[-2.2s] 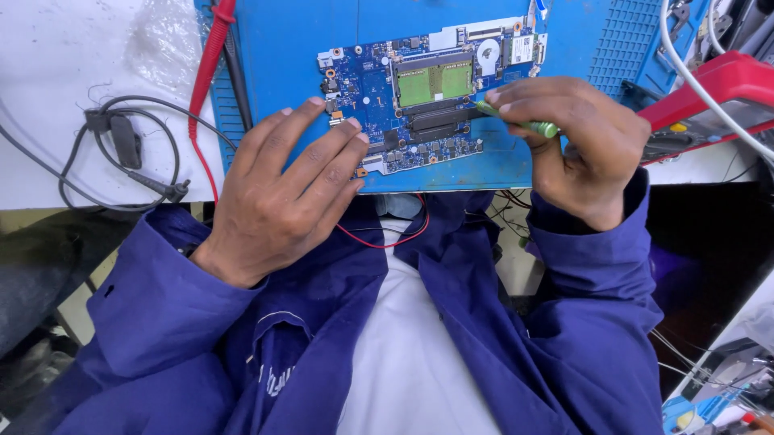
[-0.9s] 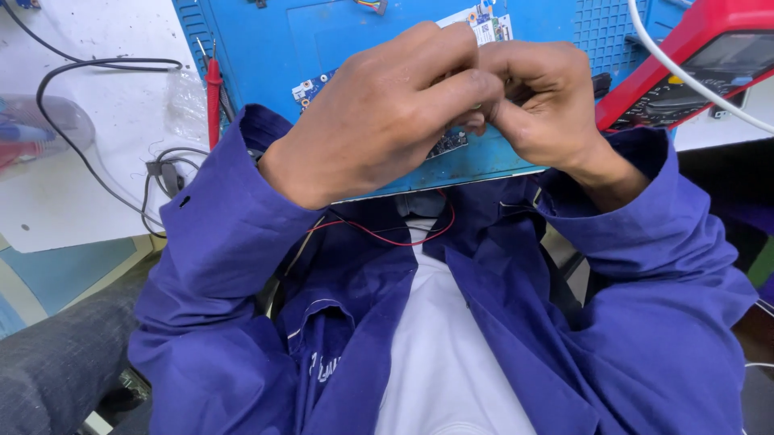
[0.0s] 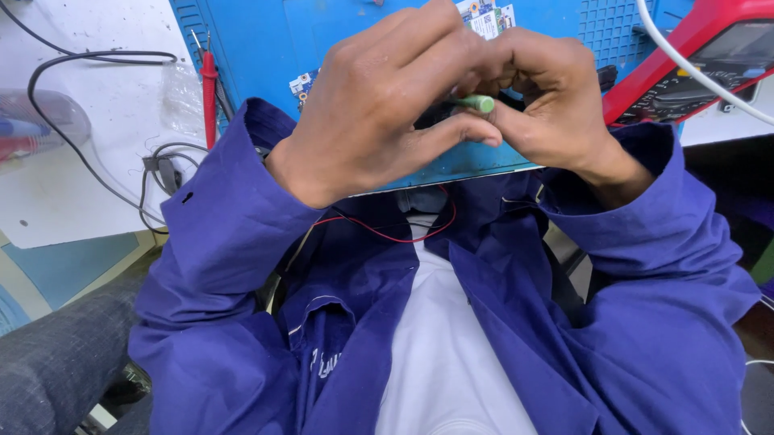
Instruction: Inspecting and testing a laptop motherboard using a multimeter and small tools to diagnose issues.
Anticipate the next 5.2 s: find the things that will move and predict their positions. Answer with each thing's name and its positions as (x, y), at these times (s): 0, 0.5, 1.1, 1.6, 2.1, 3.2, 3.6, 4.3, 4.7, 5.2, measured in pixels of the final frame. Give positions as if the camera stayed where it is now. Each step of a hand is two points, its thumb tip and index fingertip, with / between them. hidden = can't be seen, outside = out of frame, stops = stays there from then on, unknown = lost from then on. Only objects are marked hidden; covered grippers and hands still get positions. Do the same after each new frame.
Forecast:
green precision screwdriver: (474, 103) (481, 98) (500, 112) (489, 114) hidden hidden hidden (482, 107) (370, 117) (374, 118)
left hand: (510, 136)/(472, 69) (475, 81)/(509, 74) (476, 115)/(457, 87) (461, 103)/(471, 105) (454, 99)/(462, 112) (445, 93)/(452, 129) (455, 92)/(475, 120) (391, 136)/(362, 115) (372, 130)/(362, 105) (370, 122)/(363, 113)
right hand: (458, 96)/(466, 85) (485, 94)/(476, 96) (458, 102)/(470, 107) (475, 101)/(470, 121) (444, 120)/(486, 121) (502, 107)/(495, 133) (487, 105)/(480, 122) (474, 107)/(485, 84) (377, 118)/(373, 102) (375, 125)/(379, 105)

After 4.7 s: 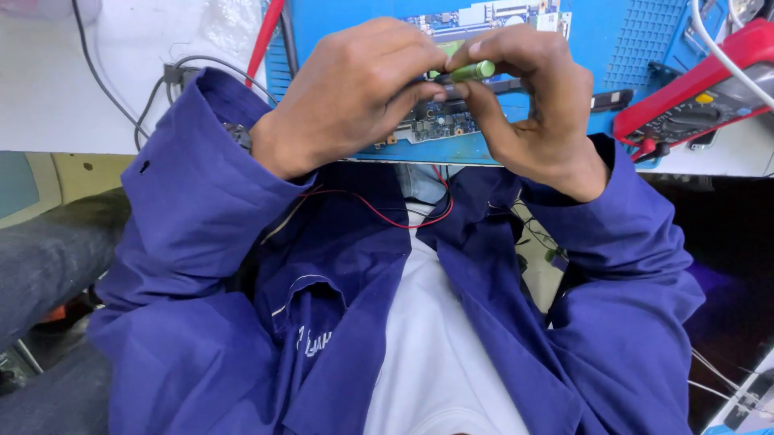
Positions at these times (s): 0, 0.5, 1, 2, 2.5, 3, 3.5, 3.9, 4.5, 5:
green precision screwdriver: (466, 73) (463, 76) (439, 91) (451, 86) (458, 89) (488, 83) (558, 93) (553, 115) (536, 122) (539, 127)
left hand: (446, 92)/(443, 65) (445, 84)/(436, 75) (447, 88)/(477, 37) (456, 98)/(444, 68) (464, 118)/(465, 71) (455, 109)/(453, 57) (439, 56)/(438, 40) (447, 76)/(440, 41) (450, 157)/(469, 39) (449, 156)/(467, 40)
right hand: (465, 78)/(481, 55) (457, 86)/(480, 62) (469, 76)/(452, 97) (456, 91)/(458, 69) (452, 92)/(452, 78) (473, 85)/(472, 77) (566, 101)/(573, 76) (545, 93)/(541, 76) (526, 86)/(532, 77) (530, 90)/(536, 77)

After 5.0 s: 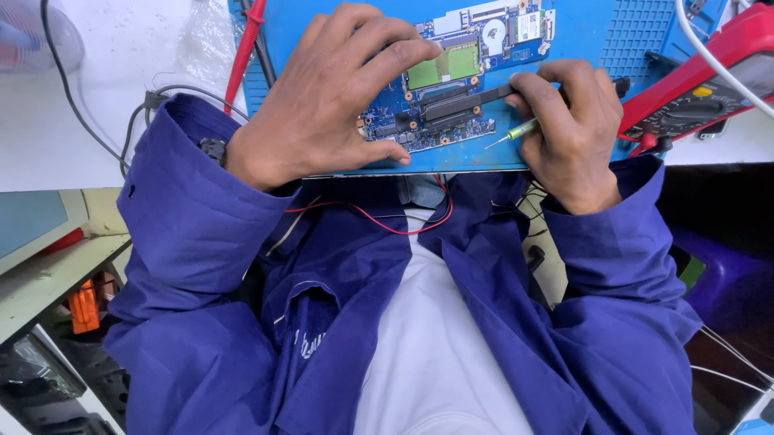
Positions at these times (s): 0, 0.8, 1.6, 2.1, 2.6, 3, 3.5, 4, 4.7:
green precision screwdriver: (525, 128) (506, 151) (515, 193) (521, 191) (522, 184) (531, 166) (524, 156) (507, 135) (534, 59)
black heatsink with heat pipe: (498, 93) (495, 109) outside hidden hidden hidden hidden hidden hidden
left hand: (422, 172)/(434, 51) (447, 119)/(462, 101) outside unknown
right hand: (512, 91)/(519, 76) (497, 111)/(501, 93) (513, 141)/(502, 133) (516, 138)/(505, 133) (508, 141)/(501, 132) (512, 125)/(507, 122) (502, 119)/(501, 102) (494, 96)/(484, 58) (498, 36)/(514, 39)

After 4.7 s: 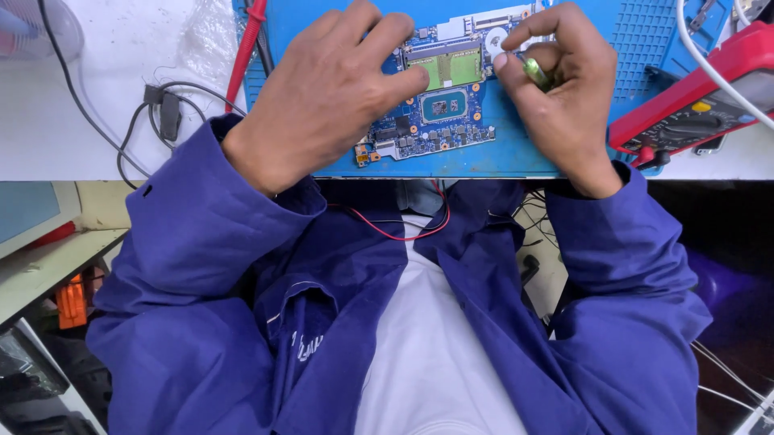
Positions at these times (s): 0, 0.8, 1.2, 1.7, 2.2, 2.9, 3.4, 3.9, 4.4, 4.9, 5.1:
green precision screwdriver: (535, 73) (513, 81) (508, 83) (548, 55) (512, 96) (505, 106) (514, 117) (576, 64) (564, 68) (550, 75) (550, 74)
green RAM module: (446, 70) (446, 70) (446, 70) (446, 70) (446, 70) (448, 68) (449, 76) outside outside (608, 3) (608, 3)
left hand: (389, 65)/(401, 75) (387, 66)/(401, 80) (397, 67)/(401, 83) (366, 57)/(402, 64) (415, 95)/(400, 66) (410, 55)/(409, 52) (426, 80)/(411, 51) (407, 85)/(413, 49) (399, 85)/(409, 48) stops
right hand: (500, 49)/(516, 53) (489, 54)/(495, 53) (487, 55)/(494, 54) (512, 47)/(512, 41) (474, 79)/(483, 69) (497, 78)/(478, 78) (481, 94)/(488, 85) (599, 9)/(601, 29) (600, 40)/(583, 31) (580, 76)/(549, 4) (581, 68)/(548, 3)

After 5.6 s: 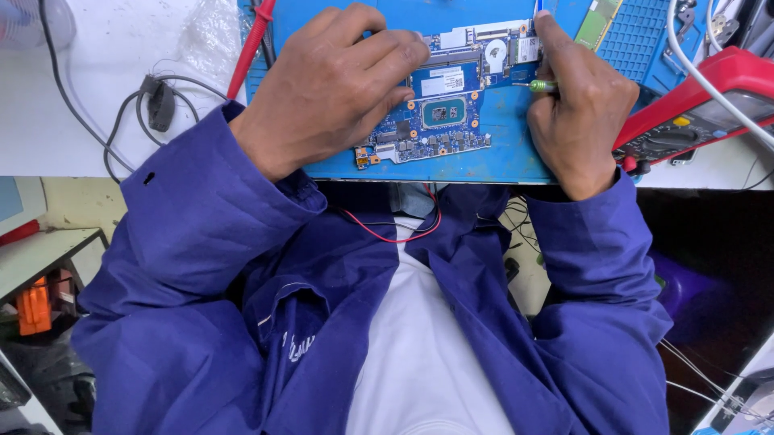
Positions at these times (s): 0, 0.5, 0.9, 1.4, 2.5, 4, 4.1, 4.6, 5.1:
green precision screwdriver: (544, 86) (543, 108) (499, 127) (566, 105) (478, 111) (528, 135) (536, 144) (562, 110) (549, 102)
left hand: (404, 89)/(418, 53) (391, 174)/(397, 136) (368, 161)/(355, 131) (368, 153)/(351, 127) (364, 153)/(358, 128) (360, 152)/(359, 138) (365, 160)/(360, 144) (185, 111)/(182, 108) (204, 167)/(183, 151)
right hand: (570, 81)/(542, 19) (527, 99)/(532, 89) (485, 132)/(513, 121) (540, 106)/(568, 107) (468, 147)/(450, 125) (513, 161)/(503, 152) (518, 169)/(509, 160) (517, 158)/(537, 112) (511, 160)/(532, 117)

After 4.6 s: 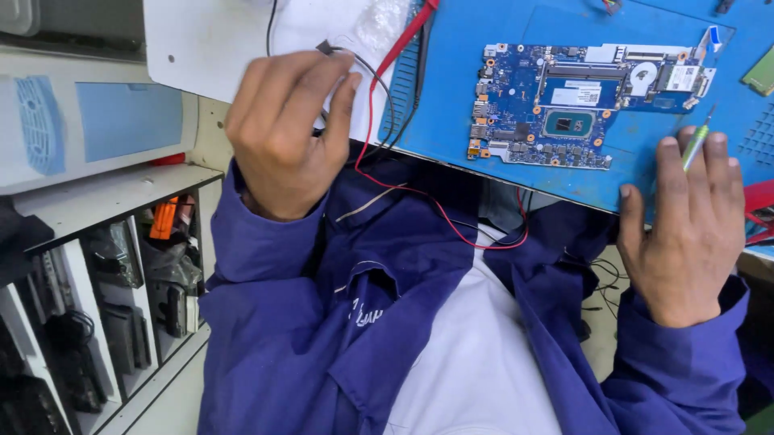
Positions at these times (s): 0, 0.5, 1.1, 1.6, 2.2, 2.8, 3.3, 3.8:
green precision screwdriver: (695, 145) (683, 132) stops
black power cable with plug and strap: (339, 60) (312, 68) (311, 182) (371, 152) (386, 159) (460, 111) (401, 230) (429, 190)
left hand: (349, 65)/(349, 61) (335, 125)/(325, 107) (358, 290)/(351, 256) (456, 205)/(436, 173) (440, 207)/(420, 196) (433, 147)/(434, 154) (389, 189)/(424, 195) (440, 238)/(440, 207)
right hand: (628, 187)/(665, 144) (621, 185)/(657, 146) (596, 191)/(607, 171) (562, 190)/(567, 170) (569, 195)/(570, 181) (585, 182)/(593, 169) (582, 183)/(586, 169) (586, 186)/(587, 172)

